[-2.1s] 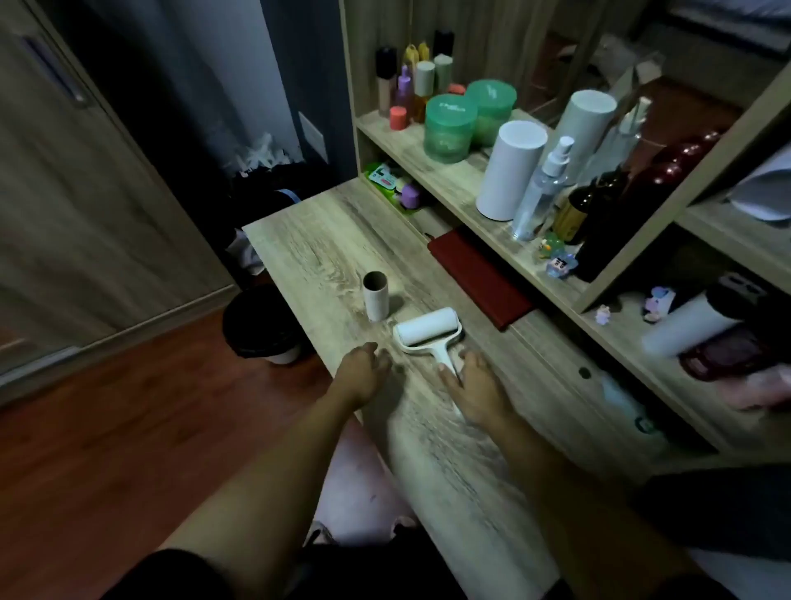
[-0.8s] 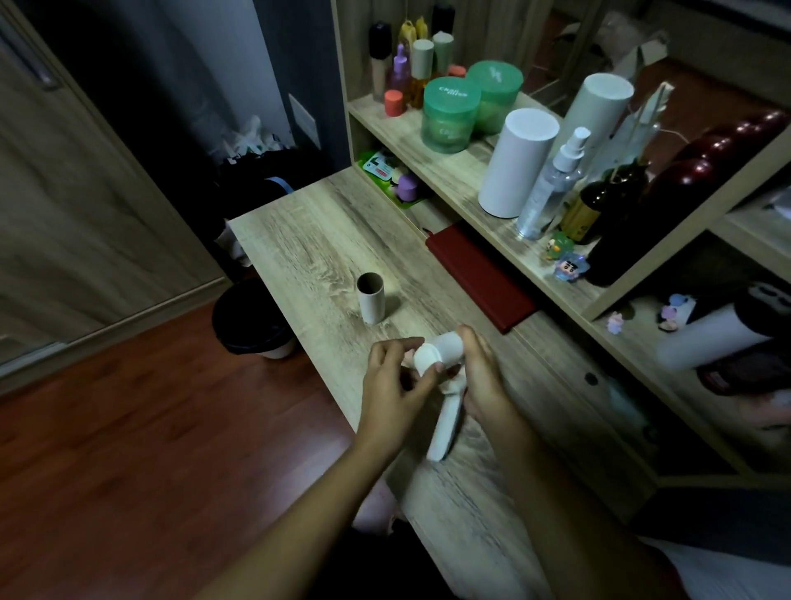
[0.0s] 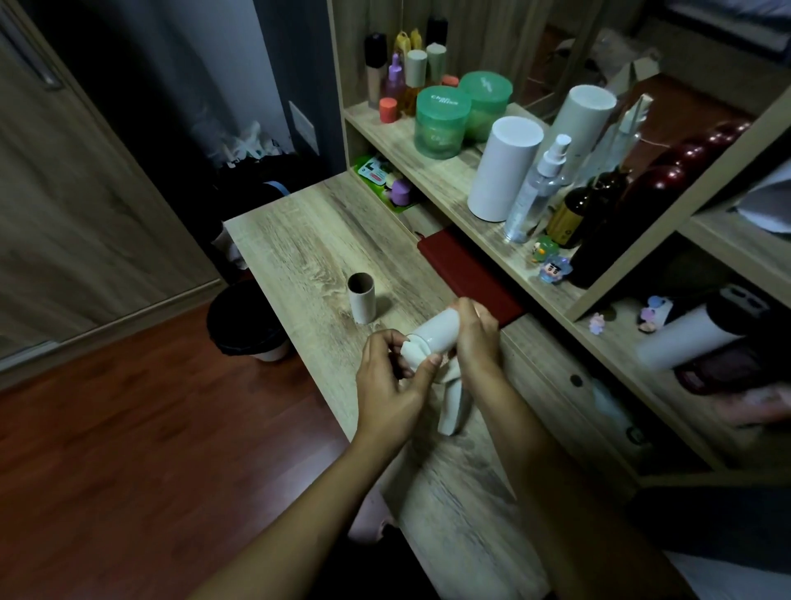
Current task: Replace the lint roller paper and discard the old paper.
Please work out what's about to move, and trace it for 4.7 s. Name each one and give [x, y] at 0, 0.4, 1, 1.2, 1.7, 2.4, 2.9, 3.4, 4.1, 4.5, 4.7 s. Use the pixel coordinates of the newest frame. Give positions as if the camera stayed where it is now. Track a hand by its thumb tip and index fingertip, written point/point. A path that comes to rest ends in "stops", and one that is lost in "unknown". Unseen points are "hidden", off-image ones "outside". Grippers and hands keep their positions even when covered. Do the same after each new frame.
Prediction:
white lint roller handle: [452, 381] [455, 372] [444, 375] [442, 381] [452, 393] [448, 404] [443, 412] [436, 408] stops
white lint paper roll: [434, 335] [436, 325] [425, 322] [423, 327] [428, 349] [416, 366] [385, 361] [390, 356] [371, 358] [374, 352] [398, 342]
left hand: [437, 353]/[412, 346] [428, 341]/[405, 313] [402, 339]/[379, 314] [400, 340]/[382, 319] [406, 347]/[397, 357] [386, 366]/[381, 373] [358, 367]/[351, 375] [361, 360]/[358, 367] [339, 361]/[334, 365] [341, 357]/[337, 363] [367, 344]/[363, 347]
right hand: [455, 301]/[443, 309] [461, 294]/[449, 304] [457, 298]/[451, 297] [459, 307]/[453, 308] [457, 327]/[449, 326] [453, 346]/[437, 338] [455, 357]/[446, 356] [451, 337]/[445, 337] [425, 332]/[425, 322] [416, 310]/[418, 308] [412, 311]/[403, 316]

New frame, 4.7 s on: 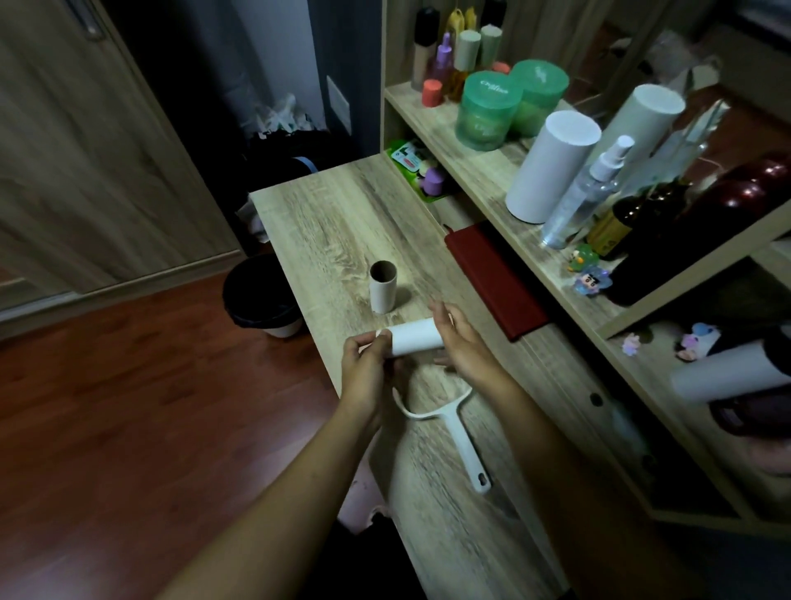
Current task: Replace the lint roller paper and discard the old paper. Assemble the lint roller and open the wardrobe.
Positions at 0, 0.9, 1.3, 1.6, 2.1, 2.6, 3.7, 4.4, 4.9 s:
white lint paper roll: [414, 336] [461, 301] [373, 241] [267, 224] [256, 272] [281, 302] [278, 310] stops
left hand: [384, 335]/[379, 338] [399, 352]/[386, 323] [264, 266]/[260, 254] [167, 227]/[166, 219] [185, 249]/[179, 245] [230, 285]/[222, 286] [121, 153]/[118, 156] [282, 286]/[281, 284] [394, 359]/[398, 349]
right hand: [434, 307]/[423, 311] [472, 297]/[480, 299] [351, 232]/[358, 236] [218, 200]/[227, 201] [217, 250]/[229, 249] [256, 288]/[270, 284] [153, 143]/[188, 135] [328, 228]/[350, 204] [362, 295]/[359, 253]

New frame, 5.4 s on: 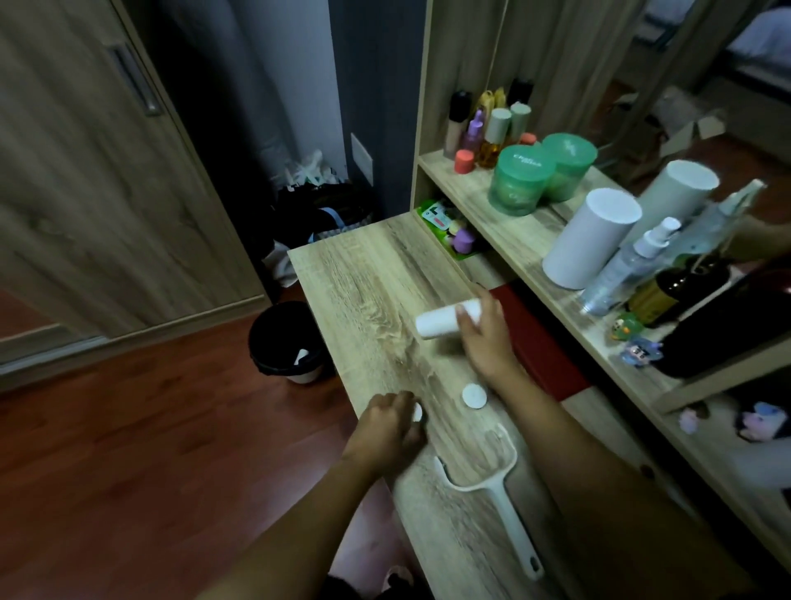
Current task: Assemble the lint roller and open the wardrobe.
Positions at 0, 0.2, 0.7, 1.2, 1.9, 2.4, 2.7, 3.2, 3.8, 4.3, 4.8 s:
white lint paper roll: [447, 319] [483, 360] [507, 391] [481, 383] [402, 368] [383, 352] [409, 365] [418, 362] [430, 341] [436, 372] [434, 376]
round white end cap: [475, 396] [475, 396] [475, 396] [475, 396] [467, 396] [459, 352] [457, 365] [464, 356] [467, 344] [469, 378] [459, 376]
round white end cap: [417, 412] [411, 380] [471, 394] [437, 386] hidden hidden hidden hidden [387, 335] hidden hidden
left hand: [424, 419]/[414, 402] [418, 387]/[407, 364] [476, 407]/[469, 372] [453, 400]/[444, 366] [369, 377]/[360, 358] [337, 353]/[353, 354] [358, 354]/[373, 357] [368, 359]/[388, 362] [406, 325]/[397, 326] [429, 360]/[418, 361] [424, 367]/[419, 368]
right hand: [461, 307]/[470, 286] [506, 350]/[506, 333] [532, 377]/[513, 357] [511, 359]/[495, 338] [467, 404]/[465, 381] [448, 371]/[470, 322] [444, 385]/[455, 332] [458, 373]/[461, 333] [465, 364]/[469, 336] [486, 400]/[483, 369] [485, 458]/[509, 469]

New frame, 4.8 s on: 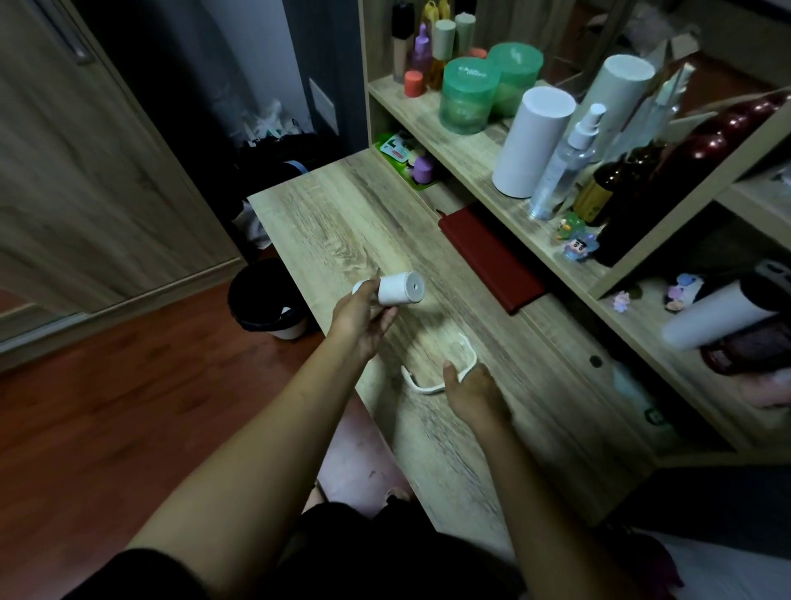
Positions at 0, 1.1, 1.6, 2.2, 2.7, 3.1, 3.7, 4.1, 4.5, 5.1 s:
white lint roller handle: [450, 382] [439, 327] [426, 325] [416, 329] [408, 329] [415, 337] [420, 337] [430, 342] [429, 346] [426, 341]
white lint paper roll: [392, 289] [392, 315] [382, 300] [383, 301] [380, 298] [392, 298] [400, 296] [403, 299] [408, 301] [400, 301]
left hand: [381, 281]/[378, 285] [391, 308]/[394, 280] [410, 311]/[384, 269] [406, 327]/[390, 279] [393, 321]/[367, 292] [397, 324]/[378, 289] [404, 324]/[386, 289] [412, 328]/[391, 292] [410, 326]/[393, 293] [400, 324]/[384, 282]
right hand: [447, 362]/[473, 372] [436, 284]/[435, 314] [430, 281]/[430, 308] [421, 282]/[421, 304] [416, 291]/[413, 326] [425, 302]/[415, 330] [432, 305]/[418, 325] [441, 309]/[427, 332] [439, 312]/[427, 328] [432, 308]/[423, 308]

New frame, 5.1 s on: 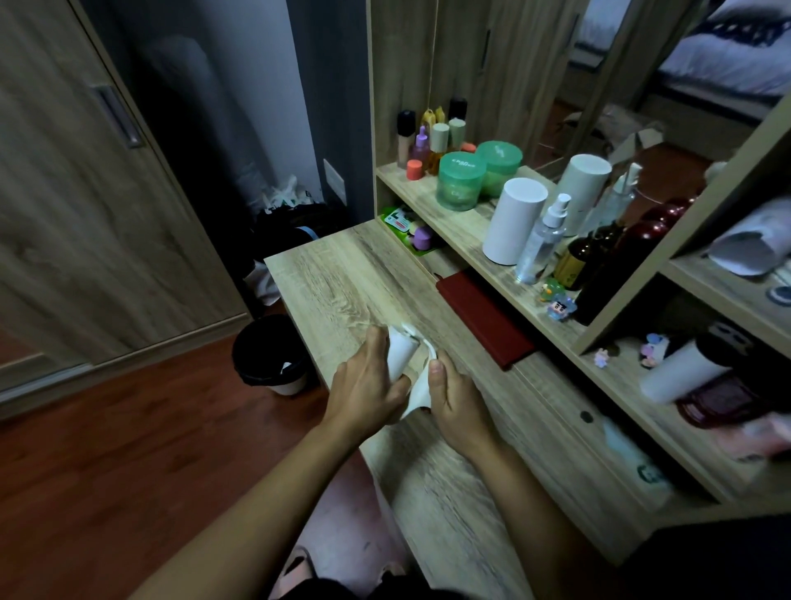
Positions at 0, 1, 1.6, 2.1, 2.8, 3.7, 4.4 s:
white lint roller handle: [423, 387] [430, 354] [283, 308] [81, 256] [150, 149] [106, 115] outside
white lint paper roll: [400, 353] [408, 311] [259, 273] [56, 222] [136, 129] [95, 94] outside
wooden sliding wardrobe door: [99, 198] [99, 198] [99, 198] [99, 198] [99, 198] [99, 198] outside
left hand: [400, 374]/[386, 335] [403, 349]/[407, 321] [230, 296]/[230, 271] [20, 236]/[34, 216] [87, 132]/[85, 125] [82, 140]/[80, 150] outside
right hand: [429, 359]/[421, 360] [440, 325]/[425, 327] [280, 272]/[277, 285] [74, 273]/[69, 260] [144, 155]/[145, 152] [100, 125]/[99, 121] outside

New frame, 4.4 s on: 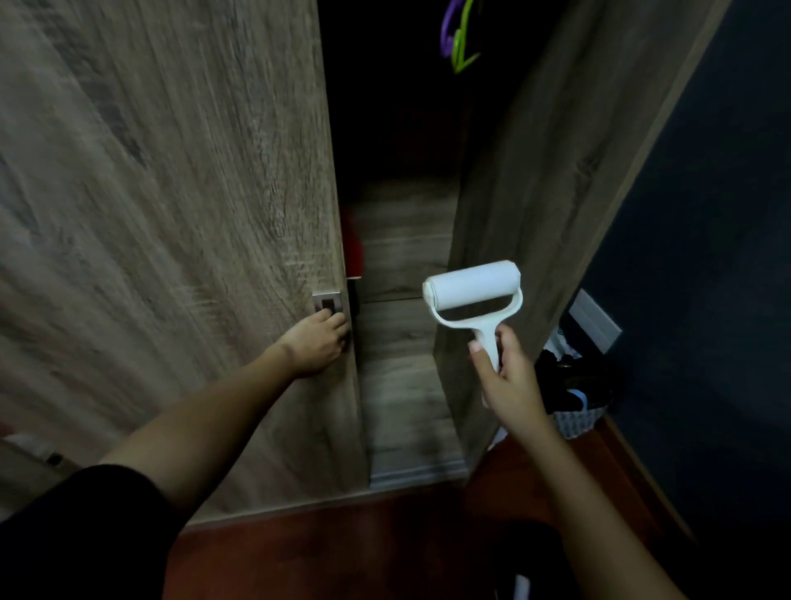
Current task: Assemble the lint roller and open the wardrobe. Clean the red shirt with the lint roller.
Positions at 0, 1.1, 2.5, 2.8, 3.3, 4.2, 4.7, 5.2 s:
white lint roller handle: [484, 328] [388, 300] [314, 213] [243, 124] [221, 78] [229, 166] [275, 209] [292, 317]
white lint paper roll: [472, 285] [370, 257] [274, 193] [202, 87] [170, 39] [184, 143] [246, 192] [274, 310]
round white end cap: hidden hidden [259, 210] [162, 90] [134, 35] hidden hidden hidden
wooden sliding wardrobe door: [185, 247] outside outside stops
red polo shirt: [352, 247] [352, 247] [267, 153] [252, 159] [212, 160] [238, 151] [225, 147] [217, 144]
left hand: [334, 348]/[330, 337] [215, 368]/[214, 355] [63, 149]/[71, 177] [71, 147]/[69, 187] [62, 145]/[73, 181] stops
right hand: [469, 340]/[469, 333] [377, 318]/[379, 300] [311, 222]/[314, 241] [232, 151]/[232, 163] [215, 87]/[219, 116] [223, 157]/[229, 175] [272, 216]/[277, 223] [283, 314]/[296, 325]

